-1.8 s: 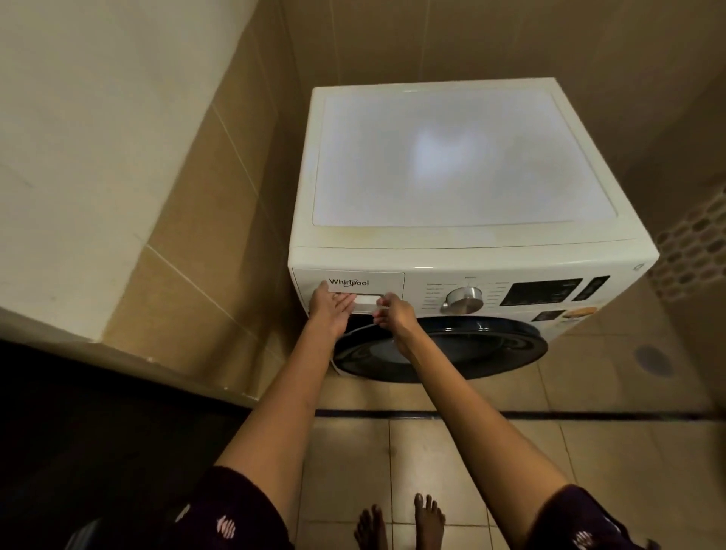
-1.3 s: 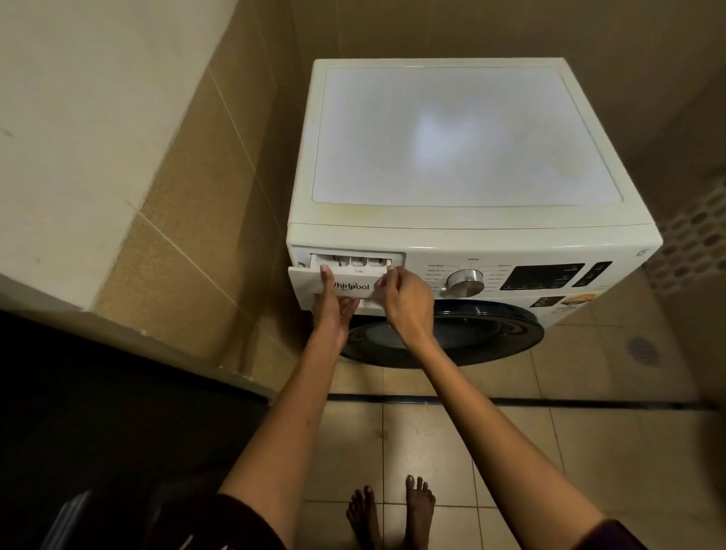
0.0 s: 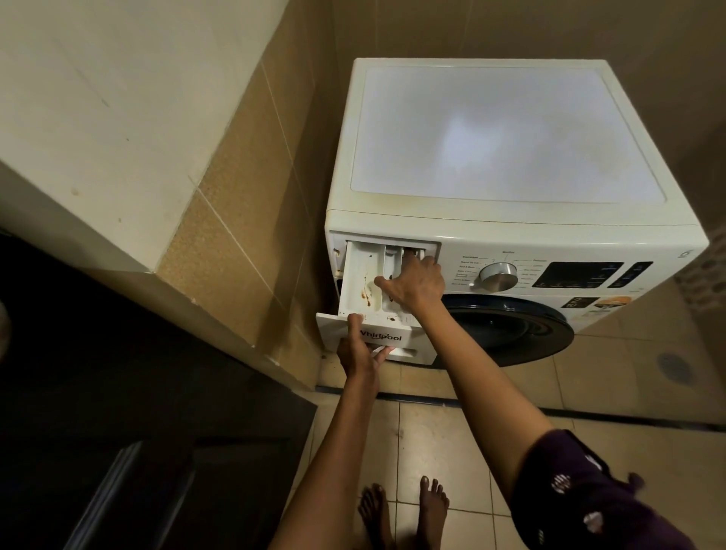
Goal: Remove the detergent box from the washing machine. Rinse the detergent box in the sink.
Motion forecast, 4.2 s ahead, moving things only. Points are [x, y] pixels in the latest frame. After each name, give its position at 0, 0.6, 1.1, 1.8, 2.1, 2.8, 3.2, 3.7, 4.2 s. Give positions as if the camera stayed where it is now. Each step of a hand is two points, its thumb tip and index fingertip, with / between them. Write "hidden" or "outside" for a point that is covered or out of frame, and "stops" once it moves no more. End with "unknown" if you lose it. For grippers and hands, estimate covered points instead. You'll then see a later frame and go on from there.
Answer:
white detergent drawer: [374, 297] [375, 328] [429, 336] outside outside outside outside outside outside
left hand: [362, 317]/[361, 323] [358, 381]/[362, 375] [399, 411]/[409, 389] outside outside outside outside outside outside
right hand: [379, 277]/[410, 260] [373, 331]/[410, 291] [427, 335]/[480, 275] outside unknown

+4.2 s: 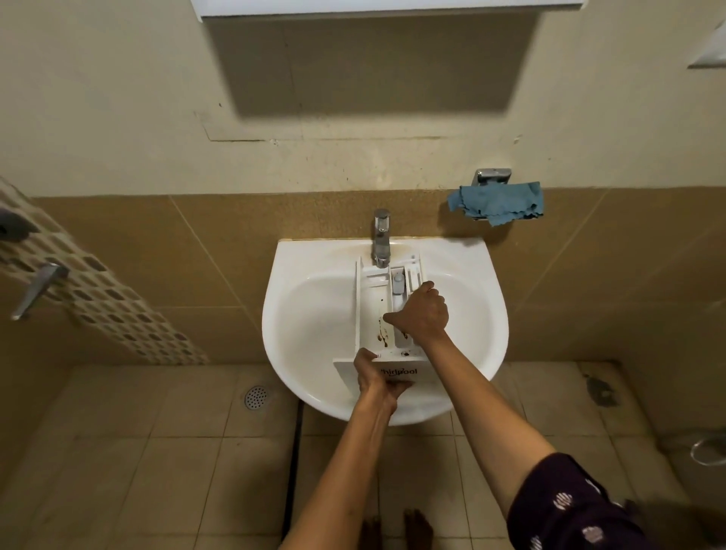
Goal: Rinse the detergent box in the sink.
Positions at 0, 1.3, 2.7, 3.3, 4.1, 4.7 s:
white detergent drawer: [388, 320] [387, 297] stops
left hand: [379, 354]/[394, 349] [357, 342]/[357, 352] [353, 311]/[351, 315] [352, 311]/[351, 313] [352, 308]/[350, 310] [353, 303]/[349, 305]
right hand: [385, 316]/[433, 283] [384, 302]/[428, 274] [387, 223]/[391, 223] [381, 225]/[391, 224] [405, 247]/[392, 242] [401, 238]/[403, 237]

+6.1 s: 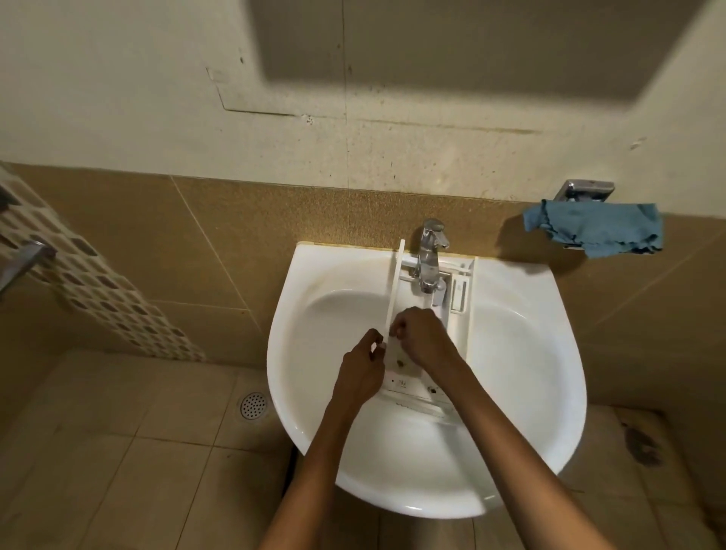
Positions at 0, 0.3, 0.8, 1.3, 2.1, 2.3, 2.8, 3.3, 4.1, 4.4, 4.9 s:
white detergent drawer: [429, 331] [422, 331] [418, 330] [409, 332] [413, 333] [409, 331] stops
left hand: [379, 340]/[385, 344] [373, 337]/[377, 341] [367, 329]/[366, 335] [359, 323]/[359, 330] [364, 332]/[363, 338] [365, 338]/[358, 342] [356, 342]/[352, 324] [358, 339]/[355, 338] [362, 333]/[357, 321] stops
right hand: [409, 331]/[396, 329] [384, 353]/[396, 360] [401, 355]/[390, 366] [411, 343]/[398, 327] [404, 359]/[383, 359] [385, 354]/[374, 345] [391, 360]/[389, 363] [365, 362]/[365, 356] [421, 369]/[426, 363] [429, 378]/[421, 378] [420, 387]/[408, 379]

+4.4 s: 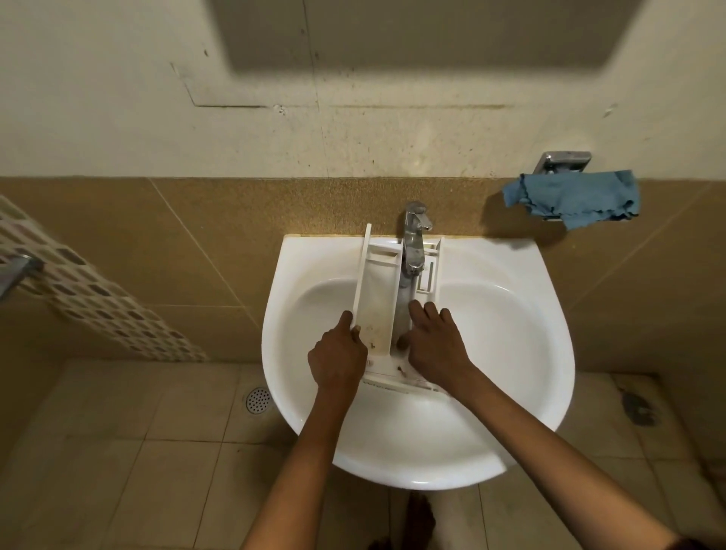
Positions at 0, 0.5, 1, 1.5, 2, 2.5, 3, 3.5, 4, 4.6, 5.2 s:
white detergent drawer: [397, 312] [395, 311] [395, 312] [396, 312] [392, 320] [381, 317] [381, 315] [381, 315] [382, 315] stops
left hand: [353, 321]/[347, 309] [354, 322]/[347, 312] [353, 322]/[346, 310] [354, 320]/[347, 305] [347, 322]/[342, 307] [340, 321]/[335, 316] [339, 320]/[334, 313] [341, 320]/[335, 314] [340, 326]/[336, 326] [343, 324]/[339, 323] [346, 322]/[351, 326]
right hand: [421, 357]/[413, 358] [413, 367]/[400, 360] [415, 349]/[411, 357] [416, 348]/[412, 347] [428, 333]/[404, 328] [423, 280]/[412, 272] [429, 317]/[410, 315] [432, 342]/[409, 338] [439, 360]/[405, 359] [439, 329]/[416, 330] [400, 367]/[364, 368]

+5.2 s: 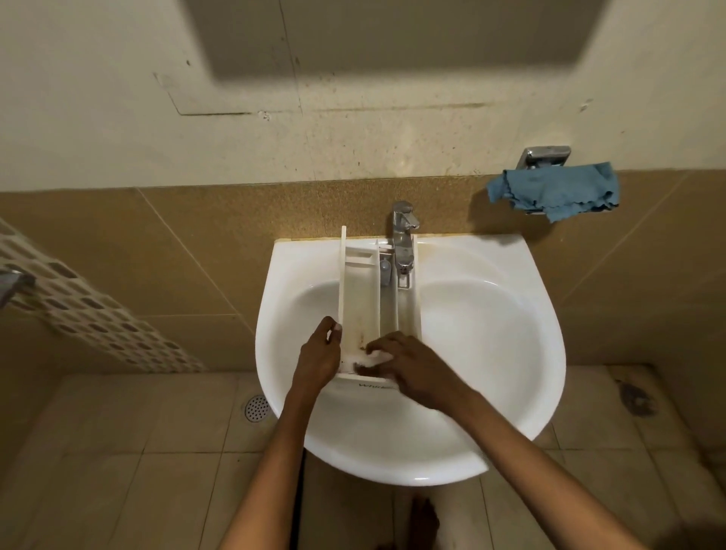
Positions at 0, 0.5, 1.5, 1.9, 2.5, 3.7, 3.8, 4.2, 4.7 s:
white detergent drawer: [379, 312] [380, 312] [381, 321] [392, 358] [395, 347] [382, 322] [380, 322] [371, 332] [353, 361]
left hand: [338, 323]/[343, 327] [339, 323]/[343, 323] [344, 309]/[338, 306] [344, 289]/[347, 300] [359, 320]/[358, 303] [333, 346]/[294, 329] [332, 353]/[302, 338] [317, 352]/[298, 329] [281, 322]/[287, 305]
right hand: [393, 365]/[357, 368] [426, 352]/[382, 359] [397, 374]/[390, 354] [428, 319]/[433, 333] [418, 367]/[411, 352] [353, 393]/[352, 389] [348, 398]/[353, 390] [442, 285]/[429, 273] [425, 286]/[414, 286]

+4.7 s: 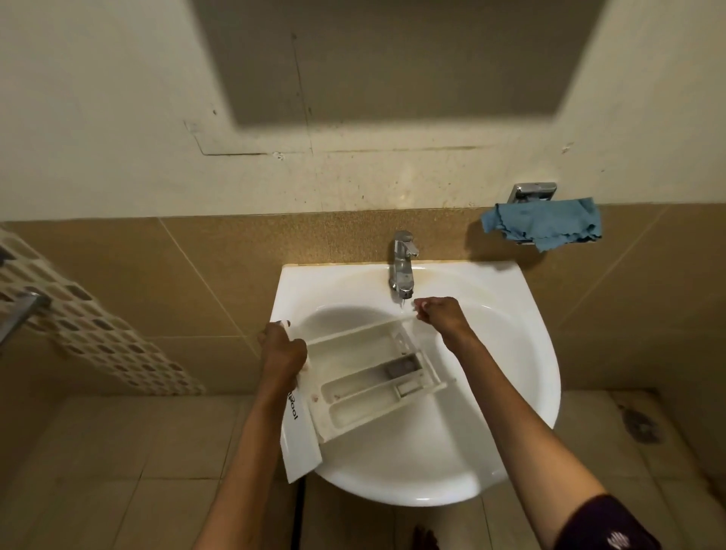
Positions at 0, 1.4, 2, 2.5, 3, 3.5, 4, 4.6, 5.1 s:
white detergent drawer: [357, 382] [409, 351] [406, 340] [406, 341] [409, 340] [414, 340] [423, 345] stops
left hand: [290, 344]/[295, 328] [353, 308]/[345, 319] [339, 313]/[338, 321] [339, 312]/[340, 320] [342, 312]/[341, 319] [348, 309]/[348, 318] [341, 311]/[355, 316] [364, 308]/[354, 316] [359, 309]/[352, 316]
right hand: [425, 311]/[414, 311] [412, 305]/[400, 300] [439, 277]/[436, 280] [415, 251]/[417, 250] [414, 248]/[420, 250] [413, 313]/[402, 307] [387, 308]/[377, 297] [387, 334]/[374, 312] [412, 306]/[400, 302]

